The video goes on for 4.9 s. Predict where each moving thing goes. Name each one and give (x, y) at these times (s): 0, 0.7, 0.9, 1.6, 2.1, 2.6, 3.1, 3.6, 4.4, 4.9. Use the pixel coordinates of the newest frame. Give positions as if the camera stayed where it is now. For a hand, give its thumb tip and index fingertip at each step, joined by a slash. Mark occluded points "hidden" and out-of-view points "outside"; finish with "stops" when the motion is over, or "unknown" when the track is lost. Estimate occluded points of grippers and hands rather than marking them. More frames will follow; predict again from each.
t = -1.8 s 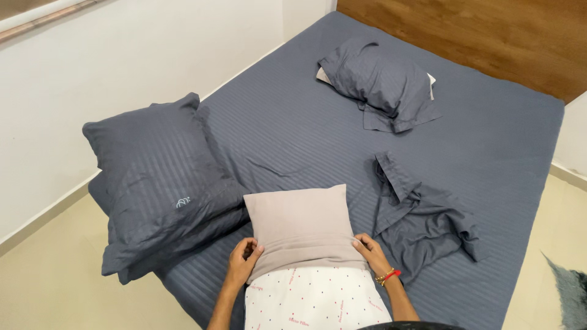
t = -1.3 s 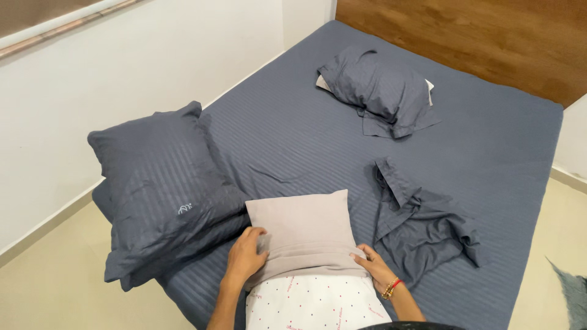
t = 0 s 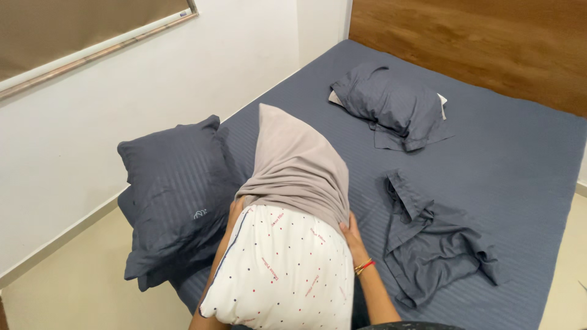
beige pillow cover: (297, 171) (310, 206) (312, 204) (319, 224) (317, 236) stops
white dotted pillow: (285, 266) (316, 274) (316, 272) (324, 293) (319, 307) (320, 310) (317, 311) (314, 315) (320, 313) (320, 314)
left hand: (251, 197)/(260, 194) (294, 242)/(291, 231) (295, 228)/(296, 226) (270, 265)/(265, 256) (271, 273)/(272, 256) (293, 239)/(292, 235) (288, 258)/(287, 243) (284, 253)/(281, 257) (301, 257)/(307, 249) unknown
right hand: (340, 222)/(343, 206) (335, 233)/(341, 231) (324, 232)/(326, 229) (375, 269)/(378, 255) (367, 282)/(357, 261) (337, 244)/(341, 243) (339, 249)/(342, 244) (345, 243)/(347, 247) (354, 254)/(359, 257) (352, 247)/(357, 248)

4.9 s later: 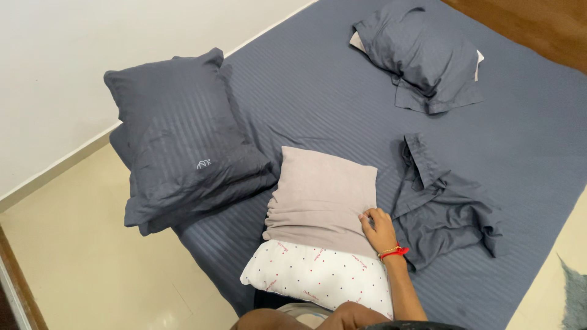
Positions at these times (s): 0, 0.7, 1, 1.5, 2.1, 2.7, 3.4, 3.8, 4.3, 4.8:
beige pillow cover: (323, 204) (330, 205) (334, 206) (323, 210) (323, 200) (316, 174) (318, 175) (320, 175) (318, 175) (322, 188)
white dotted pillow: (318, 276) (322, 283) (320, 285) (321, 285) (319, 275) (316, 240) (322, 241) (314, 230) (301, 229) (302, 243)
right hand: (360, 218)/(365, 218) (353, 220)/(358, 224) (342, 227)/(348, 229) (367, 229)/(371, 234) (363, 209)/(376, 194) (338, 214)/(338, 205) (374, 227)/(377, 215) (373, 224)/(377, 215) (370, 241)/(380, 230) (346, 246)/(339, 236)

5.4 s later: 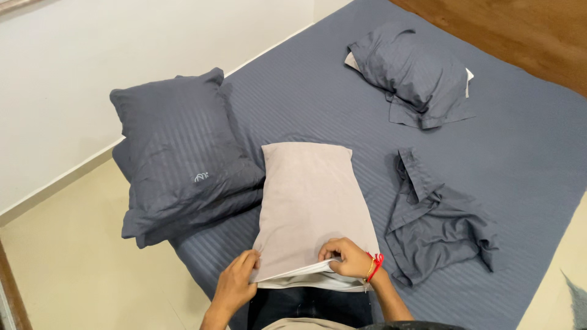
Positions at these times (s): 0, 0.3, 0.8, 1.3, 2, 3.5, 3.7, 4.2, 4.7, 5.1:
beige pillow cover: (312, 213) (315, 219) (312, 220) (312, 220) (312, 225) (309, 202) (313, 205) (313, 206) (314, 204) (315, 202)
left hand: (251, 280)/(258, 265) (261, 290)/(264, 280) (288, 234)/(286, 233) (282, 244)/(278, 245) (278, 233)/(267, 232) (332, 254)/(325, 235) (380, 272)/(371, 265) (378, 259)/(374, 260) (361, 268)/(361, 268) (361, 268)/(360, 268)
right hand: (331, 264)/(322, 262) (306, 232)/(308, 222) (299, 233)/(300, 219) (305, 236)/(307, 233) (344, 227)/(356, 218) (372, 250)/(369, 255) (383, 249)/(381, 246) (381, 253)/(375, 251) (379, 258)/(384, 257) (393, 257)/(397, 261)

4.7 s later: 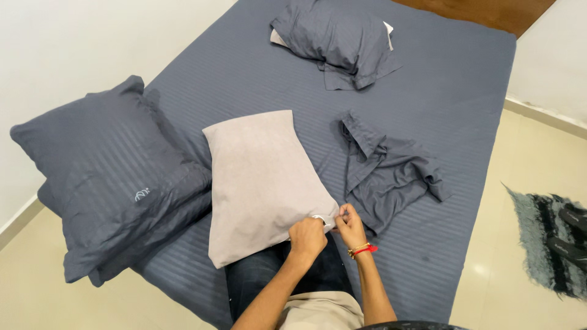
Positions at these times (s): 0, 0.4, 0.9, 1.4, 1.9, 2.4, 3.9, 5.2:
beige pillow cover: (262, 183) (264, 181) (279, 181) (279, 184) (283, 182) (278, 180) (275, 186) (268, 217)
dark gray pillowcase: (389, 171) (389, 171) (389, 171) (389, 171) (389, 171) (389, 171) (389, 171) (295, 178)
left hand: (318, 230)/(319, 229) (319, 230)/(319, 230) (343, 218)/(340, 214) (355, 216)/(352, 216) (332, 223)/(332, 223) (311, 210)/(307, 212) (261, 211)/(239, 194) (234, 184)/(237, 176)
right hand: (336, 216)/(340, 214) (347, 211)/(350, 213) (358, 208)/(363, 208) (363, 212)/(361, 206) (372, 209)/(370, 203) (315, 209)/(319, 205) (320, 194)/(326, 183) (308, 196)/(312, 177)

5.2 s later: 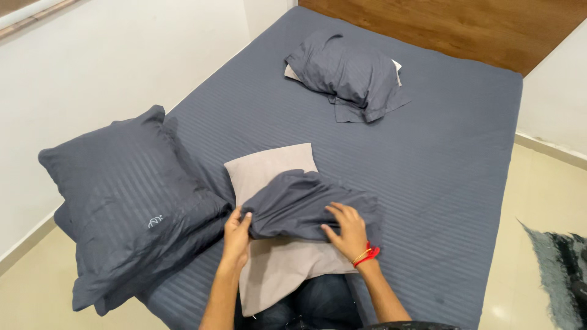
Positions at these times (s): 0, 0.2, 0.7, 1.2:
dark gray pillowcase: (307, 207) (287, 212) (271, 198) (285, 206)
left hand: (250, 213)/(253, 205) (207, 213)/(211, 203) (160, 170)/(152, 162) (266, 230)/(266, 221)
right hand: (323, 228)/(327, 209) (348, 226)/(363, 208) (367, 192)/(355, 187) (348, 219)/(353, 199)

